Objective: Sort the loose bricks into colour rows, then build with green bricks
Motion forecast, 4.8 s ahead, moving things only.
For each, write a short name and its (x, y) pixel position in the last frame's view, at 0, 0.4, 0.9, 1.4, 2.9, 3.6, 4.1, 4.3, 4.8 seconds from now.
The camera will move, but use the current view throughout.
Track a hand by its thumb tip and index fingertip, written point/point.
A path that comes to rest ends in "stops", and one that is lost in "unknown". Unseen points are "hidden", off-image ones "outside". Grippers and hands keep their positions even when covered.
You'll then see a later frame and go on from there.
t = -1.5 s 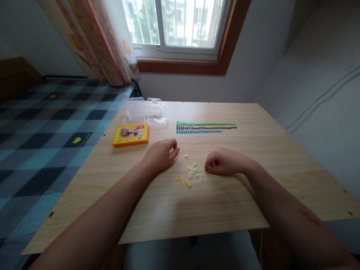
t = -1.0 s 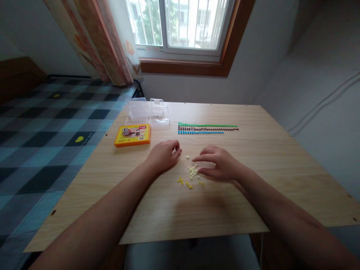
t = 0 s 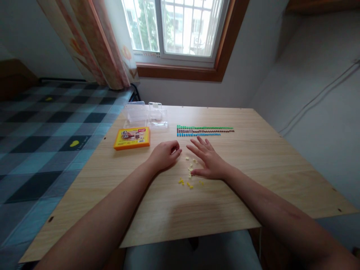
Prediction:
wide cream brick: (187, 158) (187, 158) hidden hidden (178, 155) (183, 146) (179, 141) (178, 143) (176, 141)
left hand: (181, 150)/(177, 154) (180, 150)/(177, 154) (180, 173)/(171, 171) (178, 168)/(175, 170) (177, 156)/(176, 157) (180, 147)/(180, 147) (175, 142)/(177, 142) (172, 141)/(174, 142) (173, 142)/(174, 144)
right hand: (191, 173)/(186, 147) (190, 163)/(188, 142) (200, 165)/(194, 154) (201, 165)/(192, 157) (195, 156)/(187, 149) (188, 146)/(185, 148) (182, 139)/(180, 143) (182, 142)/(180, 145) (180, 141)/(176, 140)

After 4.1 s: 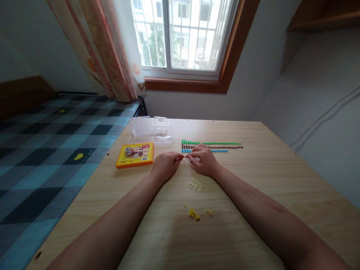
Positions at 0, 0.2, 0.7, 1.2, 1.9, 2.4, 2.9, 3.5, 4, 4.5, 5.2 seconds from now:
small cream brick: hidden hidden hidden hidden hidden hidden hidden hidden (195, 186) (198, 166) (193, 167)
left hand: (180, 158)/(183, 158) (177, 157)/(179, 158) (179, 158)/(180, 160) (180, 158)/(181, 160) (180, 159)/(182, 160) (180, 159)/(182, 159) (181, 165)/(184, 167) (183, 169)/(187, 171) (183, 168)/(187, 170) (183, 168)/(187, 169) (182, 165)/(187, 166)
right hand: (188, 156)/(185, 160) (188, 159)/(185, 162) (186, 158)/(181, 157) (186, 158)/(183, 158) (187, 158)/(184, 159) (187, 158)/(185, 159) (196, 173)/(198, 174) (202, 181)/(198, 190) (201, 183)/(201, 190) (203, 171)/(204, 172) (195, 167)/(193, 171)

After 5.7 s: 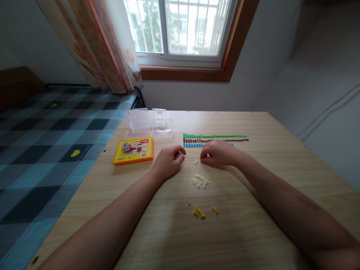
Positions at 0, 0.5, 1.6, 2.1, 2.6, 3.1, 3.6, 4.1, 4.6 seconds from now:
small cream brick: (196, 162) (197, 161) (188, 151) stops
left hand: (182, 156)/(185, 157) (184, 161)/(189, 164) (179, 151)/(181, 151) (179, 151)/(181, 151) (179, 151)/(181, 151) (179, 151)/(181, 151) (181, 154)/(184, 156) (189, 169)/(183, 173) (191, 172)/(181, 174)
right hand: (203, 160)/(202, 162) (201, 161)/(198, 163) (192, 151)/(189, 152) (190, 152)/(187, 152) (191, 152)/(187, 151) (191, 152)/(187, 152) (194, 157)/(192, 159) (198, 174)/(202, 174) (197, 164)/(202, 164)

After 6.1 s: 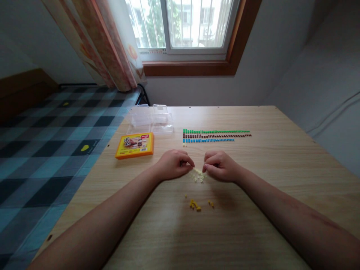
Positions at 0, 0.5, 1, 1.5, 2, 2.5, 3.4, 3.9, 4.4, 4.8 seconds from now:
small cream brick: hidden hidden (201, 168) (201, 168) (203, 160) (201, 157) (199, 156) (191, 147) stops
left hand: (189, 167)/(193, 169) (190, 163)/(194, 166) (190, 163)/(193, 166) (189, 163)/(193, 165) (189, 166)/(196, 169) (188, 161)/(194, 165) (182, 151)/(188, 151) (177, 146)/(181, 144) (178, 146)/(182, 144) (177, 146)/(181, 141)
right hand: (206, 167)/(204, 175) (205, 167)/(202, 174) (204, 168)/(201, 173) (204, 169)/(201, 172) (205, 160)/(203, 163) (204, 157)/(202, 160) (203, 158)/(199, 158) (193, 148)/(191, 149) (191, 146)/(188, 145) (191, 146)/(188, 145)

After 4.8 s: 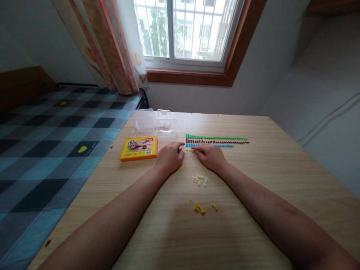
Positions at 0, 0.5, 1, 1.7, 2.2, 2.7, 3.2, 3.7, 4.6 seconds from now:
small cream brick: hidden hidden hidden (199, 173) (197, 165) stops
left hand: (181, 150)/(184, 145) (181, 150)/(184, 145) (188, 162)/(191, 163) (189, 170)/(198, 173) (189, 165)/(197, 167) (189, 168)/(195, 170) (191, 173)/(200, 177) (193, 170)/(200, 172) (192, 161)/(195, 164)
right hand: (194, 150)/(191, 149) (194, 151)/(191, 149) (199, 157)/(197, 158) (203, 176)/(204, 176) (203, 169)/(201, 171) (204, 170)/(202, 167) (207, 168)/(203, 168) (206, 166)/(202, 166) (205, 161)/(201, 163)

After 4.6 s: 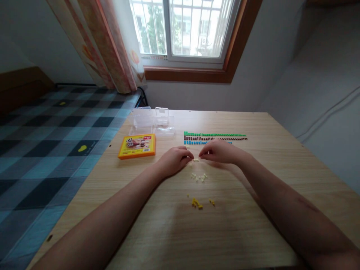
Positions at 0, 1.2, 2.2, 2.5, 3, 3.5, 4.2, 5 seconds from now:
left hand: (190, 158)/(194, 161) (191, 163)/(191, 165) (192, 160)/(194, 162) (190, 163)/(193, 165) (190, 166)/(195, 167) (190, 166)/(189, 167) (191, 167)/(188, 169) (192, 170)/(187, 169)
right hand: (203, 158)/(199, 160) (212, 167)/(204, 172) (208, 160)/(204, 163) (206, 158)/(202, 160) (206, 165)/(207, 165) (208, 174)/(211, 171) (206, 179)/(211, 171) (203, 167)/(209, 165)

